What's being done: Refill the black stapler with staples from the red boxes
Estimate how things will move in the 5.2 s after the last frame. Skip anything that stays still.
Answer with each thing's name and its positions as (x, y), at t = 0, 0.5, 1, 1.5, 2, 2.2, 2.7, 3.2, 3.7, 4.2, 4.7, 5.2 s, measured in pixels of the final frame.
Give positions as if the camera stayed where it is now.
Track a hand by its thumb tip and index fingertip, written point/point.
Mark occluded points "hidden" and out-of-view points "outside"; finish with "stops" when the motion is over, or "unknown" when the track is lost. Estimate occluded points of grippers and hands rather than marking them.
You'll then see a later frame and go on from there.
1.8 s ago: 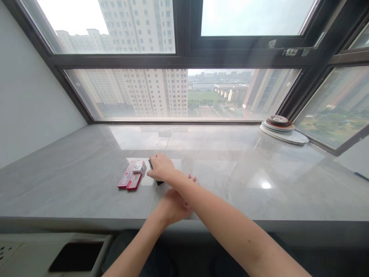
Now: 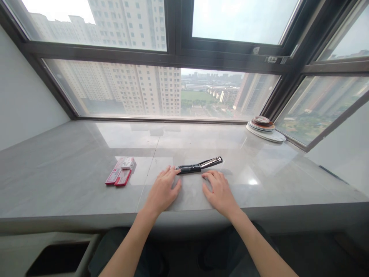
red staple box: (123, 177) (128, 178) (190, 184) (198, 181) (193, 182) (192, 183) (199, 181) (192, 183) stops
left hand: (179, 180)/(182, 171) (135, 186)/(130, 178) (188, 189)/(188, 181) (190, 187)/(192, 178) (188, 188)/(191, 177) (188, 188)/(190, 182) (187, 184)/(190, 179) (182, 176)/(184, 174) (187, 177)/(185, 171) stops
right hand: (207, 184)/(203, 177) (205, 188)/(193, 177) (202, 181)/(200, 184) (203, 180)/(210, 186) (199, 179)/(197, 180) (196, 181)/(194, 183) (206, 185)/(204, 179) (192, 188)/(188, 180) (194, 179)/(192, 177) (191, 172)/(189, 172) (192, 177)/(190, 174) (215, 164)/(213, 161)

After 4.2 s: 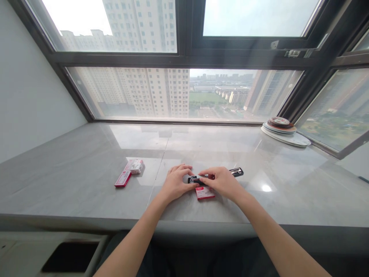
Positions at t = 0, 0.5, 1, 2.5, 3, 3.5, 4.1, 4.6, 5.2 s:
black stapler: (208, 177) (210, 177) (214, 177) (216, 177) (208, 178) stops
red staple box: (205, 193) (205, 193) (205, 193) (186, 185) (201, 187) (201, 188) (203, 194) stops
red staple box: (123, 179) (123, 179) (123, 179) (123, 179) (123, 179) (123, 179) (126, 184) (189, 181) (200, 185)
left hand: (198, 185)/(195, 179) (199, 185)/(194, 179) (199, 185)/(194, 178) (186, 192)/(192, 177) (199, 195)/(205, 178) (206, 198)/(205, 176) (133, 185)/(124, 176) (190, 190)/(190, 175) (198, 182)/(196, 168)
right hand: (202, 179)/(199, 178) (204, 184)/(201, 181) (230, 171)/(226, 167) (216, 170)/(216, 178) (206, 172)/(208, 183) (205, 172)/(205, 178) (205, 172)/(205, 172) stops

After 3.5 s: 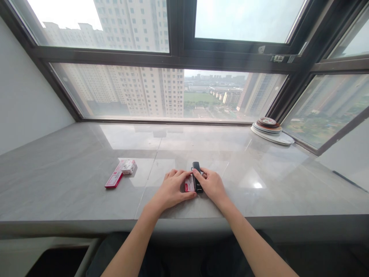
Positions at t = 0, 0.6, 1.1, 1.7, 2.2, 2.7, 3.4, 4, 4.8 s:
red staple box: (114, 180) (116, 184) (180, 179) (191, 183) (191, 183) (191, 183) hidden hidden hidden
red staple box: (120, 166) (120, 166) (120, 166) (120, 166) (118, 170) (179, 182) (190, 181) stops
small white patterned box: (129, 167) (129, 167) (129, 167) (129, 167) (129, 167) (129, 167) (129, 167) (181, 167) (190, 169)
left hand: (197, 195)/(196, 174) (124, 186)/(114, 176) (181, 188)/(182, 174) (188, 180)/(187, 167) (122, 176)/(121, 166) (181, 192)/(182, 175) (163, 166)/(160, 158) (181, 163)/(183, 164) (188, 166)/(188, 165)
right hand: (196, 170)/(197, 176) (196, 171)/(197, 170) (195, 170)/(197, 171) (196, 171)/(198, 169) (197, 171)/(198, 169) (196, 171)/(198, 168) (209, 166)/(203, 168) (194, 197)/(195, 180) (191, 194)/(193, 183)

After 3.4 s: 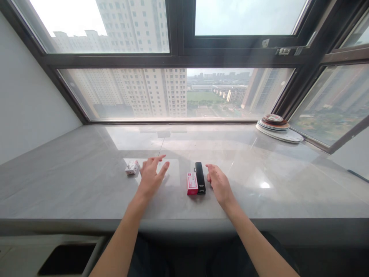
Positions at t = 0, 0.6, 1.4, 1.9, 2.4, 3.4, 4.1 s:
black stapler: (200, 178) (200, 178) (200, 177) (199, 178) (218, 172) (268, 165) (267, 168)
red staple box: (192, 182) (192, 182) (193, 183) (192, 183) (212, 178) (260, 170) (261, 171)
small white patterned box: (132, 168) (183, 167) (192, 169) (189, 170) (207, 166) (253, 162) (250, 162)
left hand: (165, 166)/(162, 158) (183, 163)/(185, 164) (190, 166)/(190, 166) (186, 166)/(187, 178) (206, 167)/(205, 172) (199, 171)/(198, 175) (189, 187)/(186, 170)
right hand: (211, 167)/(205, 168) (195, 198)/(197, 180) (193, 195)/(195, 184) (193, 196)/(194, 182) (213, 190)/(217, 184) (246, 185)/(242, 177) unknown

